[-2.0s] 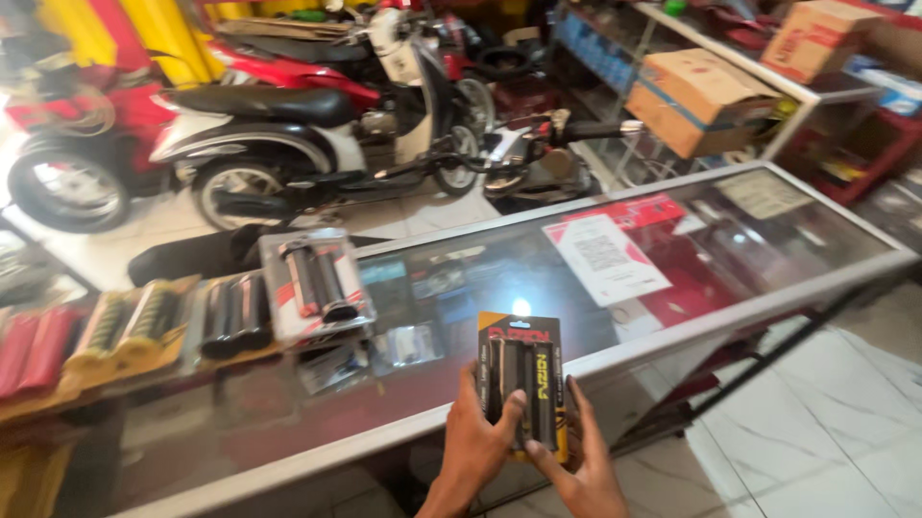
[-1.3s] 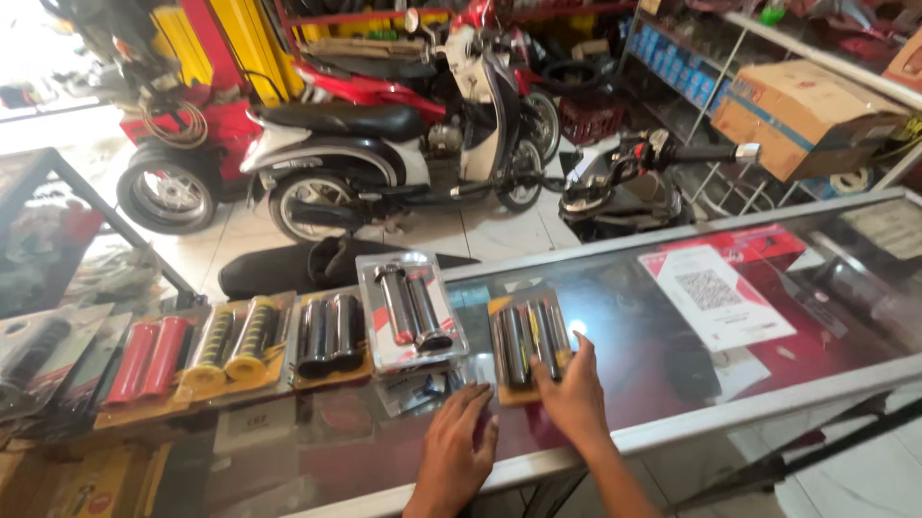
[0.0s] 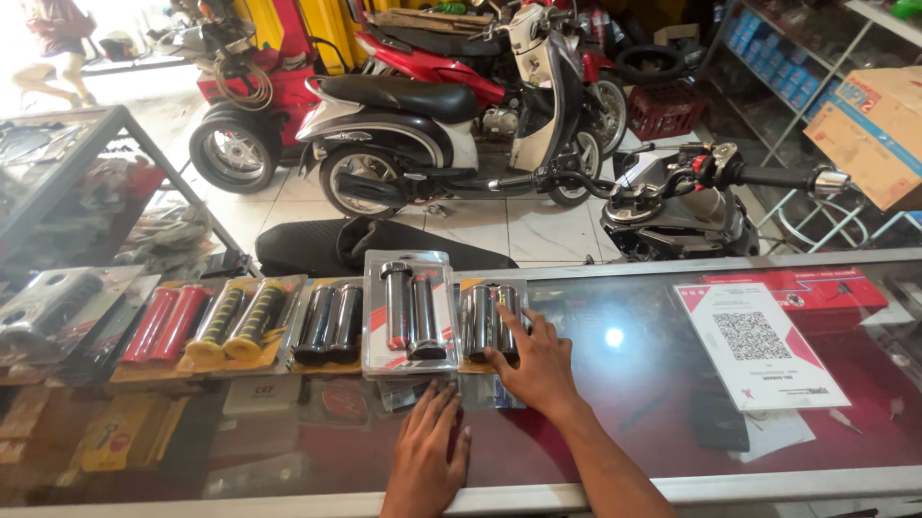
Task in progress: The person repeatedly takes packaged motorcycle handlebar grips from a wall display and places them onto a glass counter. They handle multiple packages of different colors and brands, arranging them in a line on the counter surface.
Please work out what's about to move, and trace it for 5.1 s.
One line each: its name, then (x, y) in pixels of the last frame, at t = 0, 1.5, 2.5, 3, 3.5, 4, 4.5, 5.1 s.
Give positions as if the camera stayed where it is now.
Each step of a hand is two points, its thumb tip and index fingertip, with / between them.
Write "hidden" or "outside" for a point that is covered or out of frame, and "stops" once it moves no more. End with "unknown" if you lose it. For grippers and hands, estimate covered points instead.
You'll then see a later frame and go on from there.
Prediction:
Fuzion black grips in gray and orange pack: (493, 322) (487, 325) (529, 367) (529, 367) hidden hidden hidden hidden
left hand: (466, 432)/(456, 396) (475, 441)/(465, 404) outside outside unknown
right hand: (487, 353)/(501, 305) (497, 368)/(496, 328) outside outside unknown

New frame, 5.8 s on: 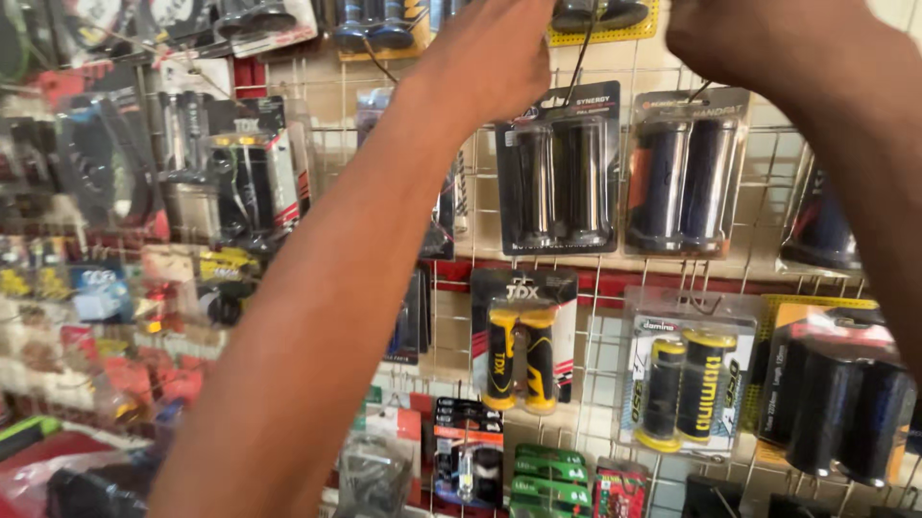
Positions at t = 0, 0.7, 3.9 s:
ProTaper black and red grips in yellow dotted pack: (602, 14) (575, 3) outside
left hand: (524, 49)/(538, 15) (537, 63)/(536, 3) (584, 7)/outside

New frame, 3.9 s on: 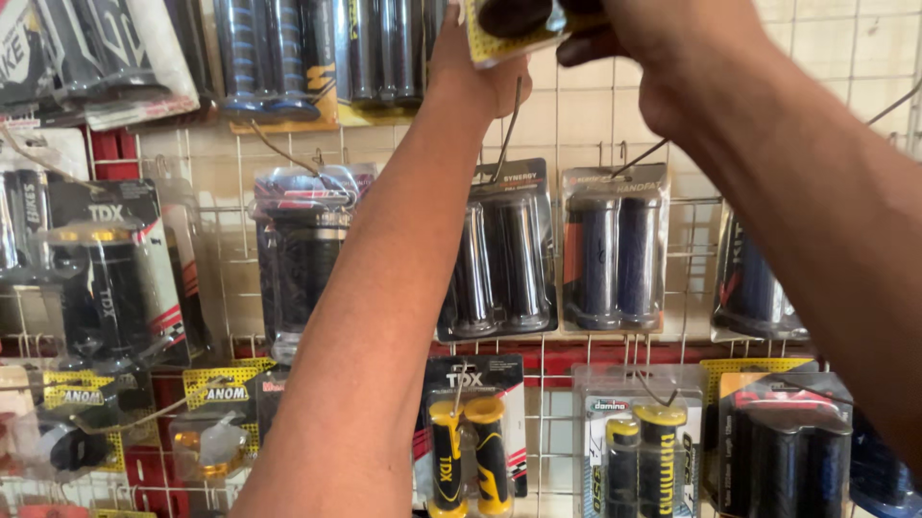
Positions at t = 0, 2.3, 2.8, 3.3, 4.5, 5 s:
ProTaper black and red grips in yellow dotted pack: (530, 17) (591, 59) (596, 310) outside hidden hidden
right hand: outside (779, 9)/(718, 38) (670, 415)/(679, 347) outside unknown

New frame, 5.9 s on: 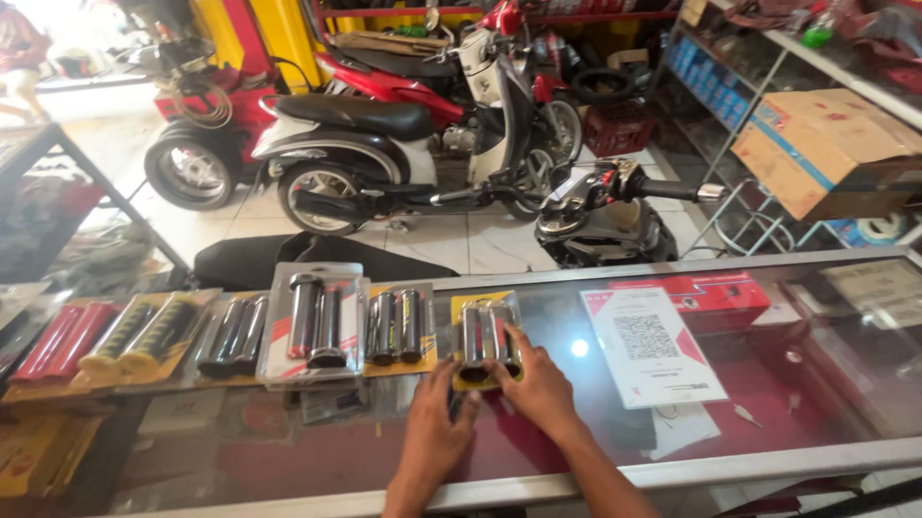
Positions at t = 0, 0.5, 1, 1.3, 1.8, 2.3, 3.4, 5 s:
ProTaper black and red grips in yellow dotted pack: (487, 338) (490, 315) (489, 315) (486, 316) (485, 329) (493, 365) hidden hidden
left hand: (474, 395)/(454, 362) (452, 384)/(445, 340) (456, 386)/(443, 342) (454, 387)/(441, 344) (466, 407)/(449, 360) (534, 505)/(536, 463) outside unknown
right hand: (485, 366)/(509, 324) (494, 355)/(498, 307) (502, 354)/(504, 309) (499, 354)/(501, 309) (506, 370)/(513, 315) outside unknown

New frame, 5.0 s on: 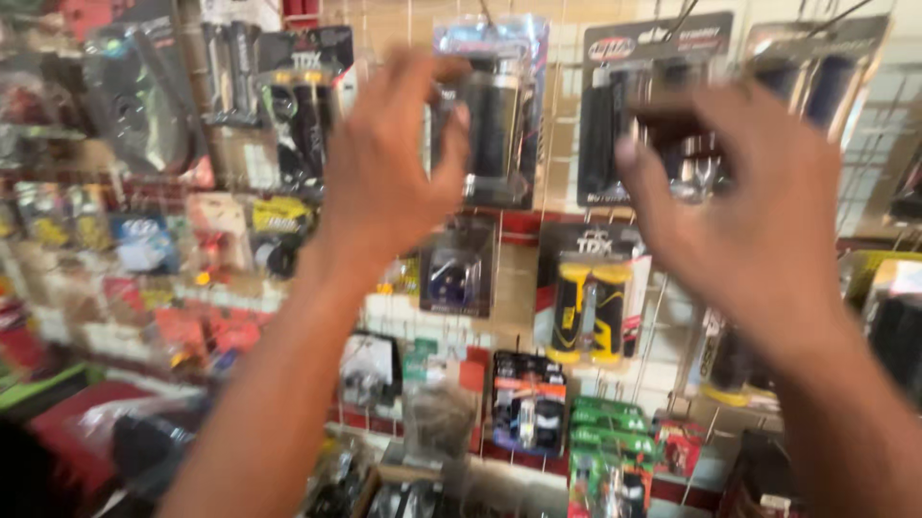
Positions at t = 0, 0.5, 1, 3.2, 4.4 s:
right hand: (631, 152)/(644, 120) outside outside outside outside

